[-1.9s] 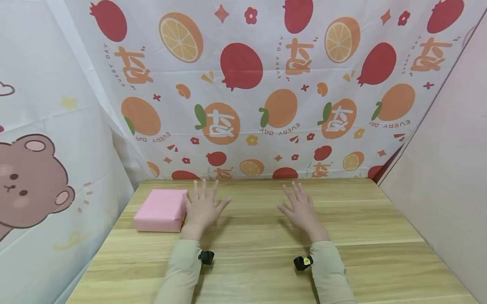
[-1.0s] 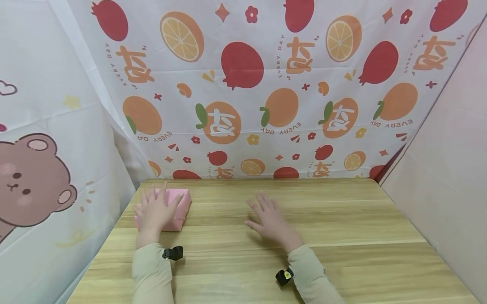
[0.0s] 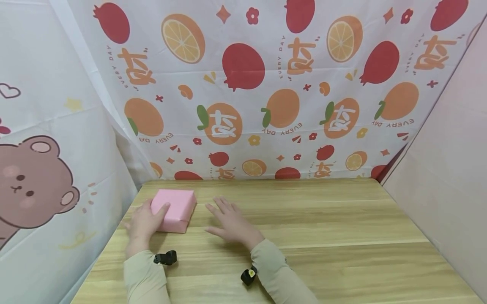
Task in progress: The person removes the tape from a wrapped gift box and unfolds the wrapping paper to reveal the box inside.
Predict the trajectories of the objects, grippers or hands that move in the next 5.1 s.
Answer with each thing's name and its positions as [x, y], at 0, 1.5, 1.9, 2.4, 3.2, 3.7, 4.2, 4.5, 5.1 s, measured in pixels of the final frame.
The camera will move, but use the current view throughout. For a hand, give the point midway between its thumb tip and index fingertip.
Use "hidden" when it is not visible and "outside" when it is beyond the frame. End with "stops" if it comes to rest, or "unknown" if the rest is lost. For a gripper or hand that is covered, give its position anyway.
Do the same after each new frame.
gift box: [173, 210] [208, 204] [215, 204] [225, 203] [246, 204] [261, 209] [265, 210] stops
pink wrapping paper: [174, 209] [208, 203] [215, 202] [225, 202] [245, 203] [261, 207] [265, 208] stops
left hand: [146, 201] [185, 198] [195, 200] [204, 202] [222, 206] [238, 211] [240, 210] [240, 208] [240, 205]

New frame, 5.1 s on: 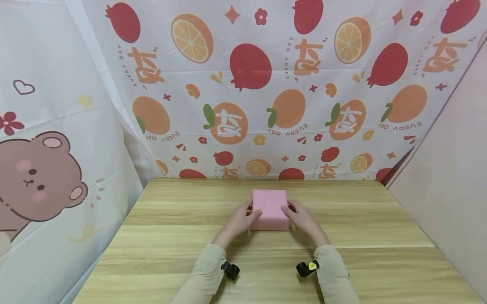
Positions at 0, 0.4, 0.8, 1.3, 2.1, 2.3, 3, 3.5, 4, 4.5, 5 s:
gift box: [269, 209] [271, 206] [270, 204] [270, 204] [272, 199] [272, 201] [270, 206] stops
left hand: [244, 204] [244, 202] [242, 199] [240, 198] [240, 203] [241, 206] [241, 211] stops
right hand: [272, 203] [273, 200] [275, 197] [278, 196] [278, 203] [279, 205] [278, 214] [279, 216] [279, 206] [271, 201] [271, 197]

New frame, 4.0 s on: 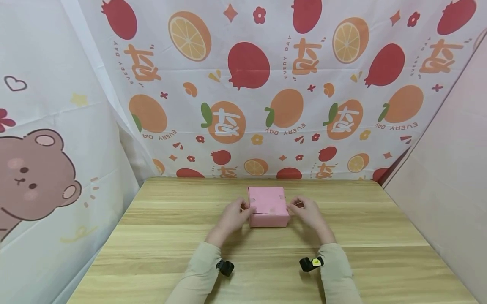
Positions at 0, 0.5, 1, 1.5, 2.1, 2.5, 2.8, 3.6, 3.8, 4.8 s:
right hand: [277, 206] [268, 201] [268, 197] [272, 197] [282, 198] [275, 198] [276, 198] [277, 200] [279, 200] [283, 195]

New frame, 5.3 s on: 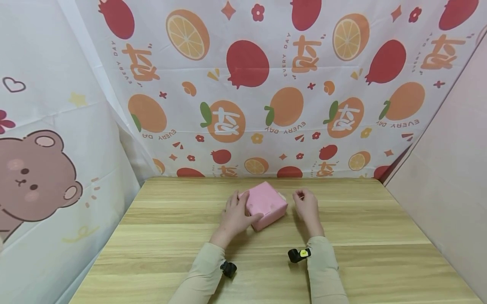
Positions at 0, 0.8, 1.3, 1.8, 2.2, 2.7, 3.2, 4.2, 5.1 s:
right hand: [282, 194] [275, 196] [267, 197] [263, 199] [265, 199] [271, 198] [276, 200] [276, 196] [274, 197]

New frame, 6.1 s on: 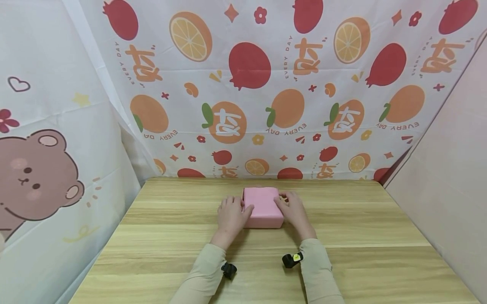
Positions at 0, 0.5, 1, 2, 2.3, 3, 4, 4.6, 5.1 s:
left hand: [236, 208] [236, 209] [236, 209] [236, 208] [236, 208] [236, 205] [242, 188] [243, 188] [245, 192]
right hand: [264, 196] [266, 198] [271, 199] [277, 195] [270, 196] [265, 195] [260, 189] [258, 188] [255, 190]

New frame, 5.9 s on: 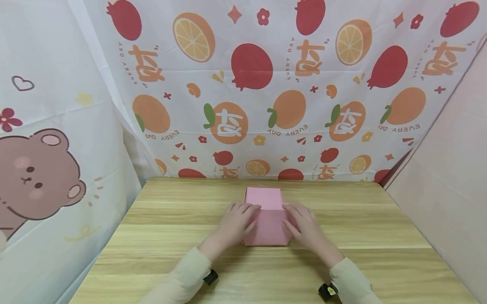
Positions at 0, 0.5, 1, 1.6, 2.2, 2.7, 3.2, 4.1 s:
pink wrapping paper: [266, 219] [266, 232] [268, 243] [268, 245] [269, 245] [270, 244] [270, 240] [269, 235]
left hand: [246, 215] [239, 242] [240, 275] [244, 270] [225, 256] [231, 240] [229, 217] [231, 179]
right hand: [270, 215] [282, 239] [279, 264] [263, 266] [284, 252] [274, 236] [275, 220] [270, 182]

